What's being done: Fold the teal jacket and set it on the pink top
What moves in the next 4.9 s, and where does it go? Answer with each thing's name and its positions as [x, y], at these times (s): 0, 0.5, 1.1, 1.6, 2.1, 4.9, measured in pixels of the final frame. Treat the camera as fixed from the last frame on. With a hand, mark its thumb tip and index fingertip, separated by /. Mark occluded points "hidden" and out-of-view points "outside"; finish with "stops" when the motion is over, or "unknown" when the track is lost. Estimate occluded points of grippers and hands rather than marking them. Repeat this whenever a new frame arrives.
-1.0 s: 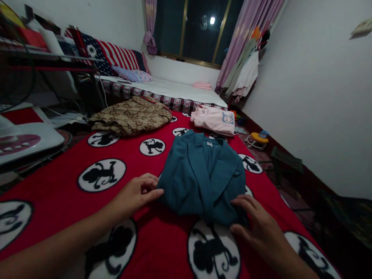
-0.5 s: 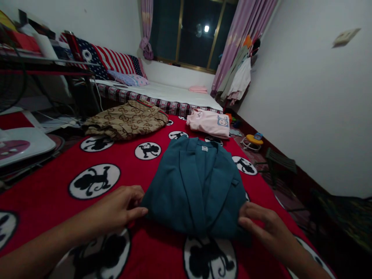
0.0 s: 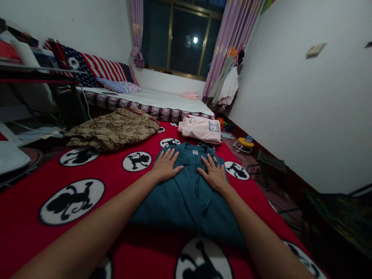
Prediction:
teal jacket: [191, 192] [190, 192] [204, 190] [202, 177] [208, 114] hidden
left hand: [184, 167]/[178, 153] [163, 166]/[154, 152] [196, 194]/[192, 168] [244, 229]/[242, 205] [184, 167]/[185, 177] [184, 177]/[188, 180]
right hand: [198, 169]/[202, 157] [219, 173]/[229, 164] [213, 161]/[216, 158] [204, 167]/[205, 158] [228, 109]/[218, 107] unknown

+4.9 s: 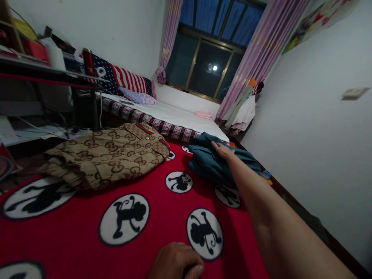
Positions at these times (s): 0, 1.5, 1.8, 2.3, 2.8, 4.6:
brown patterned garment: [110, 155] [110, 155] [110, 155] [110, 155] [110, 155] [100, 213]
left hand: [195, 270]/[201, 277] [198, 266]/[202, 274] [197, 267]/[202, 275] [199, 264]/[203, 272] [183, 230]/[190, 225] [29, 190]/[43, 170]

